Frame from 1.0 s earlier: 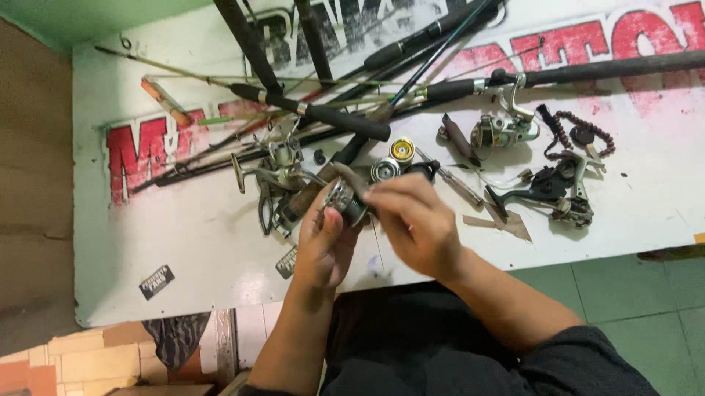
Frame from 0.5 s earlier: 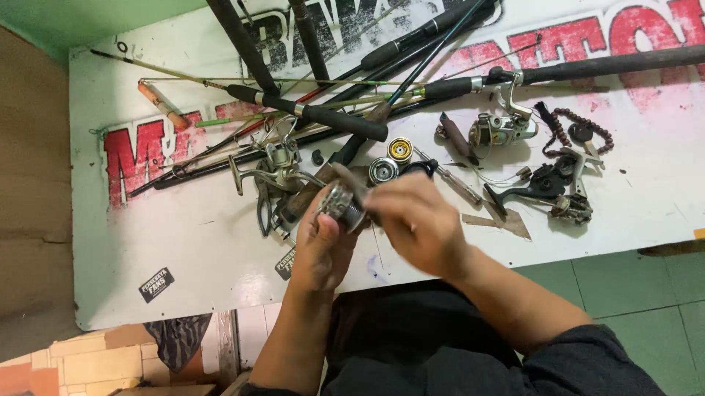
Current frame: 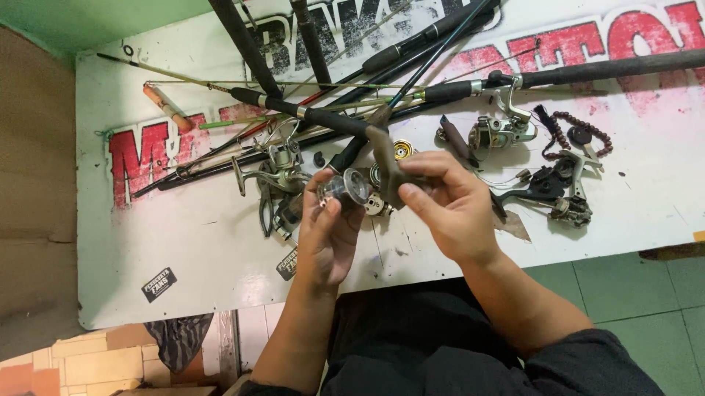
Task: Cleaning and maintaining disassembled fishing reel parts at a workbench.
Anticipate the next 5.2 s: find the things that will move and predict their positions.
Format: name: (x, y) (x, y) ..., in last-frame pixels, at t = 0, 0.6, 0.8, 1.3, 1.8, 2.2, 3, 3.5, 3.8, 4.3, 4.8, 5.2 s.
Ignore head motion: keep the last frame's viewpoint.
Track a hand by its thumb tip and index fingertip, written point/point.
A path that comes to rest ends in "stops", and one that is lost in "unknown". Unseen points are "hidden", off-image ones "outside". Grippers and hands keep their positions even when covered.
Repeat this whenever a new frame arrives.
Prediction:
silver and dark metal reel spool: (347, 190) (353, 194) (352, 201) (350, 212) (347, 210) (351, 209) (352, 202) (357, 198) (355, 194) stops
gray-brown cleaning cloth: (387, 165) (385, 175) (366, 193) (355, 207) (357, 200) (359, 202) (366, 199) (361, 180) (357, 177) (355, 177) (359, 176) (359, 189)
left hand: (332, 200)/(326, 171) (329, 203)/(341, 181) (337, 204)/(347, 178) (365, 220)/(362, 181) (371, 219)/(363, 186) (382, 227)/(369, 182) (374, 221)/(357, 181) (370, 218)/(361, 172) (367, 214)/(358, 172) (364, 209)/(360, 171) (362, 200)/(361, 165) (339, 178)/(349, 154)
right hand: (398, 189)/(400, 169) (405, 184)/(406, 178) (384, 205)/(377, 196) (383, 223)/(370, 213) (386, 218)/(376, 210) (386, 213)/(375, 207) (379, 208)/(370, 199) (382, 198)/(373, 189) (383, 198)/(372, 189) (380, 196)/(371, 186) (380, 191)/(371, 181) (372, 197)/(362, 181)

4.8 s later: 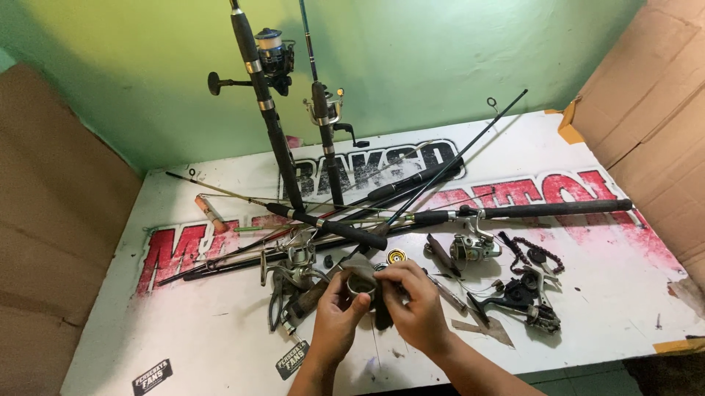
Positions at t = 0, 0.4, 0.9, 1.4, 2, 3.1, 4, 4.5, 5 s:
silver and dark metal reel spool: (360, 285) (357, 291) (354, 290) (361, 285) (359, 293) (373, 296) (423, 299) stops
gray-brown cleaning cloth: (367, 274) (367, 283) (371, 293) (375, 295) (375, 288) (457, 258) (457, 277) (439, 291) (449, 287)
left hand: (368, 295)/(366, 272) (349, 279)/(356, 264) (340, 273)/(356, 262) (373, 285)/(366, 259) (344, 265)/(370, 278) (387, 315)/(372, 281) (429, 321)/(431, 288) (418, 296)/(418, 279) (415, 294)/(414, 280)
right hand: (382, 288)/(376, 279) (376, 291)/(370, 276) (373, 294)/(368, 283) (382, 293)/(379, 285) (377, 303)/(371, 295) (472, 257)/(474, 250) (467, 273)/(464, 260) (442, 285)/(438, 273) (452, 276)/(446, 265)

